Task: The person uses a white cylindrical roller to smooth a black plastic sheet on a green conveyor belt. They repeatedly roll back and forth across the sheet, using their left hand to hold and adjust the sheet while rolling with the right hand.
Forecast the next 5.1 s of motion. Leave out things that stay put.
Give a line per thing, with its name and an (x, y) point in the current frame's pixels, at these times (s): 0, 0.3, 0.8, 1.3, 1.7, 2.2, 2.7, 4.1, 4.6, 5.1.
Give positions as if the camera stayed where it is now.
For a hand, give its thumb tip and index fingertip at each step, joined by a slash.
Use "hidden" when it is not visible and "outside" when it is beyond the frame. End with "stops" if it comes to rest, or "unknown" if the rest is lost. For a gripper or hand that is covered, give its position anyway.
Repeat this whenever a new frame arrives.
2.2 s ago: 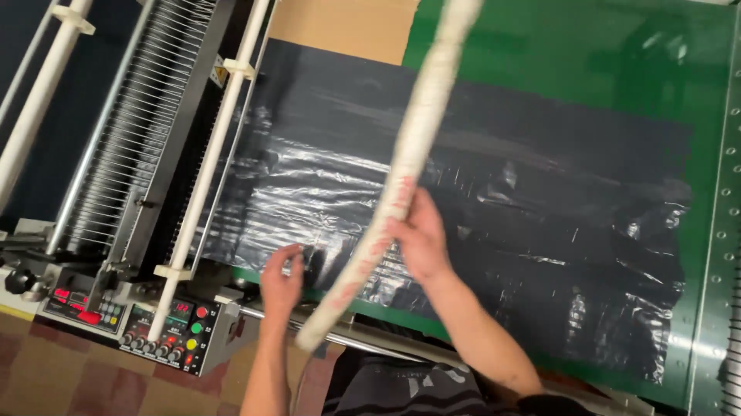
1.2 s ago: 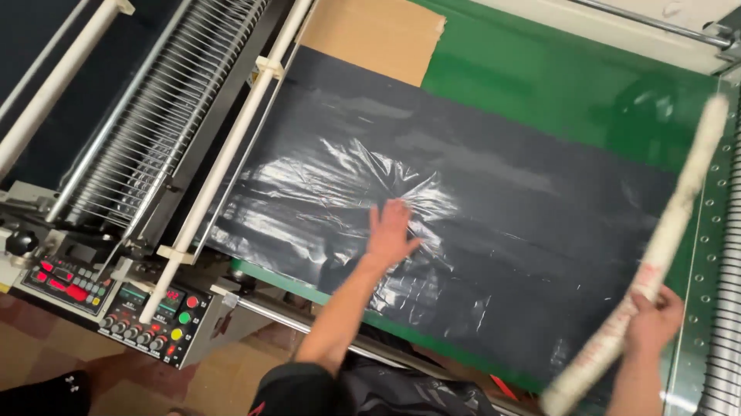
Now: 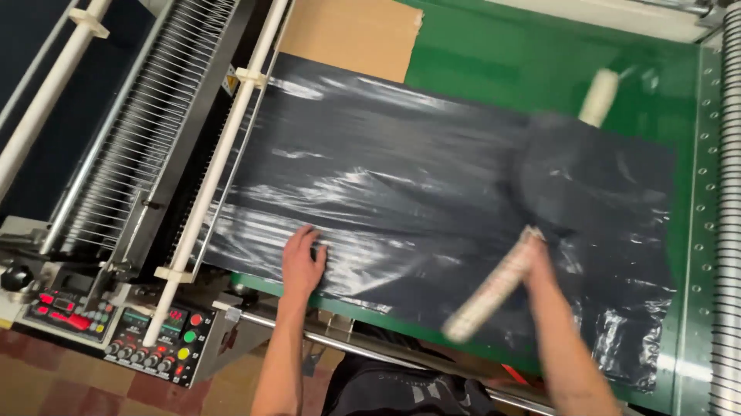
white cylindrical roller with red writing: (542, 220) (674, 263) (554, 184) (315, 192) (545, 220) (641, 217) (445, 187) (605, 187) (335, 200) (612, 232)
left hand: (324, 248)/(318, 233) (366, 223)/(343, 200) (448, 268)/(449, 239) (265, 248)/(267, 238) (319, 251)/(316, 239) (418, 257)/(406, 222) (339, 250)/(325, 224) (389, 263)/(370, 227) (275, 252)/(264, 239) (336, 261)/(333, 249)
right hand: (522, 239)/(524, 234) (660, 290)/(669, 285) (538, 233)/(547, 212) (309, 216)/(314, 198) (538, 262)/(544, 249) (614, 267)/(637, 256) (433, 221)/(441, 197) (574, 236)/(586, 222) (328, 214)/(333, 194) (599, 257)/(612, 252)

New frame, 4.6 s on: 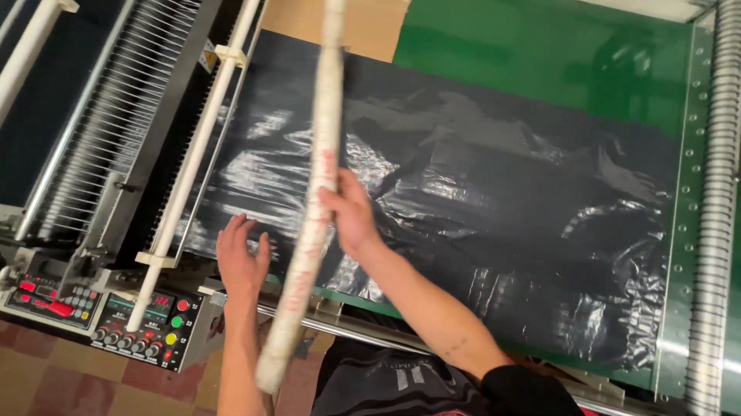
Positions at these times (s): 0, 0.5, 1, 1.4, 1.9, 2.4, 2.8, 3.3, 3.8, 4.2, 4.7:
white cylindrical roller with red writing: (324, 179) (602, 213) (603, 197) (394, 168) (354, 159) (631, 243) (578, 182) (335, 171) (522, 198) (639, 233) (557, 188)
black plastic sheet stack: (440, 202) (434, 192) (433, 192) (441, 208) (448, 205) (443, 188) (442, 192) (457, 201) (431, 197) (437, 196) (439, 194)
left hand: (266, 234)/(254, 220) (328, 243)/(325, 231) (376, 251)/(375, 230) (294, 241)/(286, 226) (317, 229)/(316, 219) (347, 236)/(337, 211) (357, 241)/(337, 208) (271, 225)/(262, 211) (318, 226)/(315, 215) (416, 226)/(407, 187) (399, 235)/(381, 193)
right hand: (318, 194)/(322, 174) (588, 237)/(601, 233) (583, 235)/(592, 223) (390, 200)/(397, 178) (356, 195)/(363, 179) (619, 260)/(633, 255) (560, 216)/(571, 206) (325, 201)/(330, 171) (508, 229)/(517, 215) (624, 255)/(640, 251) (543, 222)/(549, 213)

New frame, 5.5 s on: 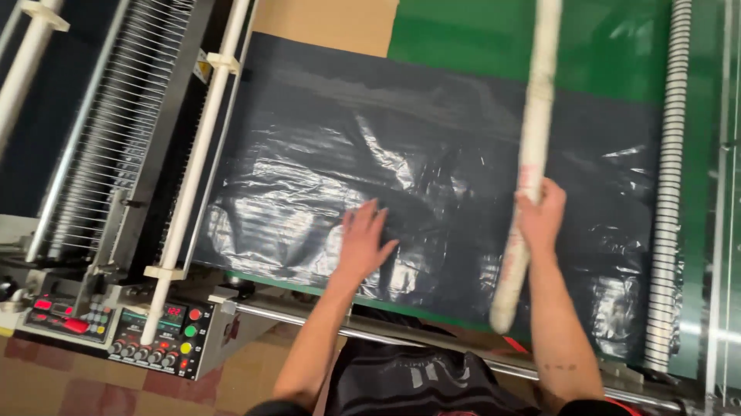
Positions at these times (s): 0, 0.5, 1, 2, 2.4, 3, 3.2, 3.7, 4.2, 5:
white cylindrical roller with red writing: (533, 156) (497, 190) (448, 183) (310, 156) (612, 201) (581, 164) (488, 156) (366, 179) (289, 176) (653, 219)
black plastic sheet stack: (440, 191) (541, 208) (624, 223) hidden hidden hidden hidden hidden hidden hidden
black plastic sheet stack: hidden hidden hidden (319, 157) (428, 171) (432, 178) (437, 185) (445, 194) (445, 194) (433, 169)
left hand: (395, 241)/(385, 209) (412, 211)/(397, 178) (381, 228)/(361, 197) (281, 230)/(275, 220) (332, 230)/(322, 209) (415, 258)/(404, 216) (364, 249)/(346, 216) (277, 258)/(270, 245) (251, 239)/(244, 231) (382, 220)/(366, 190)
right hand: (518, 194)/(537, 179) (484, 213)/(503, 204) (445, 205)/(454, 191) (317, 187)/(322, 166) (600, 229)/(603, 220) (564, 201)/(568, 186) (480, 189)/(483, 167) (362, 213)/(366, 185) (283, 222)/(290, 180) (636, 234)/(652, 229)

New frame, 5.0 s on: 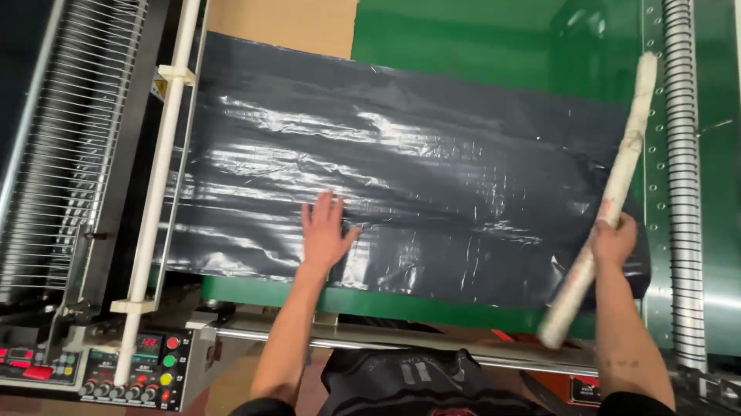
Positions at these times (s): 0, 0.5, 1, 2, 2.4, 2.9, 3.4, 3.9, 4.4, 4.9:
white cylindrical roller with red writing: (611, 205) (533, 165) (294, 181) (592, 180) (464, 157) (297, 167) (605, 202) (517, 156) (261, 198) (544, 189)
black plastic sheet stack: (405, 179) (408, 184) (421, 195) (415, 186) (418, 193) (427, 197) (415, 186) (415, 188) (422, 193) (409, 181)
left hand: (358, 230)/(340, 201) (381, 241)/(357, 203) (240, 260)/(222, 246) (381, 260)/(367, 220) (340, 257)/(320, 225) (270, 256)/(262, 243) (327, 246)/(317, 224) (360, 250)/(339, 217) (279, 262)/(246, 246) (305, 262)/(296, 247)
right hand: (598, 220)/(610, 214) (517, 206)/(526, 190) (291, 213)/(295, 187) (576, 212)/(590, 201) (459, 191)/(464, 171) (305, 199)/(308, 177) (588, 215)/(602, 208) (505, 191)/(517, 172) (260, 227)/(261, 197) (531, 213)/(538, 210)

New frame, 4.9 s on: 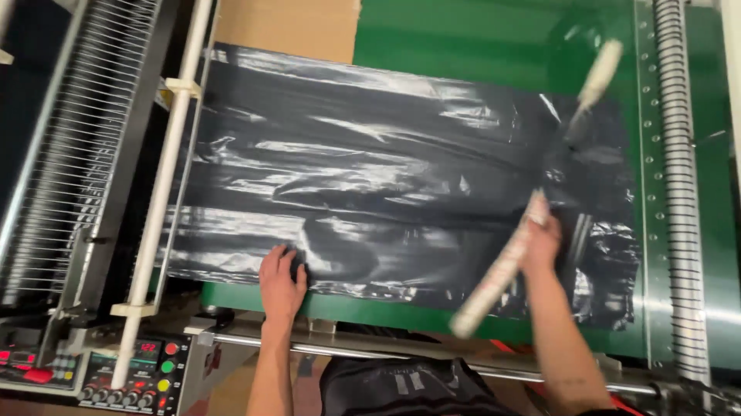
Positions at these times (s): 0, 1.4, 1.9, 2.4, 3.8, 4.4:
white cylindrical roller with red writing: (542, 196) (295, 189) (602, 206) (549, 176) (606, 212) (412, 171)
black plastic sheet stack: (405, 187) (418, 199) (418, 183) (427, 180) (446, 191) (452, 191)
left hand: (303, 267)/(295, 252) (285, 276)/(275, 262) (342, 258)/(334, 237) (376, 248)/(355, 214) (385, 252)/(367, 215) (327, 268)/(313, 244)
right hand: (529, 221)/(536, 217) (304, 220)/(303, 205) (588, 235)/(602, 224) (541, 212)/(549, 196) (591, 235)/(609, 225) (406, 207)/(411, 183)

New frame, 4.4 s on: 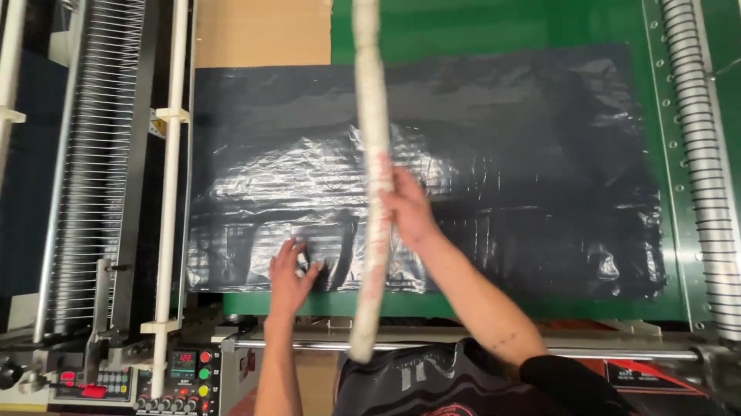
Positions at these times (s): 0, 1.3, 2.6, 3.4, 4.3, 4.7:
white cylindrical roller with red writing: (377, 159) (505, 160) (620, 165) (285, 180) (625, 169) (493, 154)
black plastic sheet stack: (417, 173) (410, 176) (398, 174) (409, 178) (393, 183) (405, 178)
left hand: (320, 265)/(304, 243) (370, 252)/(358, 223) (357, 218)/(337, 189) (285, 270)/(270, 256) (352, 230)/(326, 202) (374, 245)/(350, 212)
right hand: (376, 197)/(378, 171) (507, 203)/(519, 173) (603, 185)/(627, 170) (288, 211)/(294, 179) (610, 187)/(631, 178) (487, 198)/(501, 179)

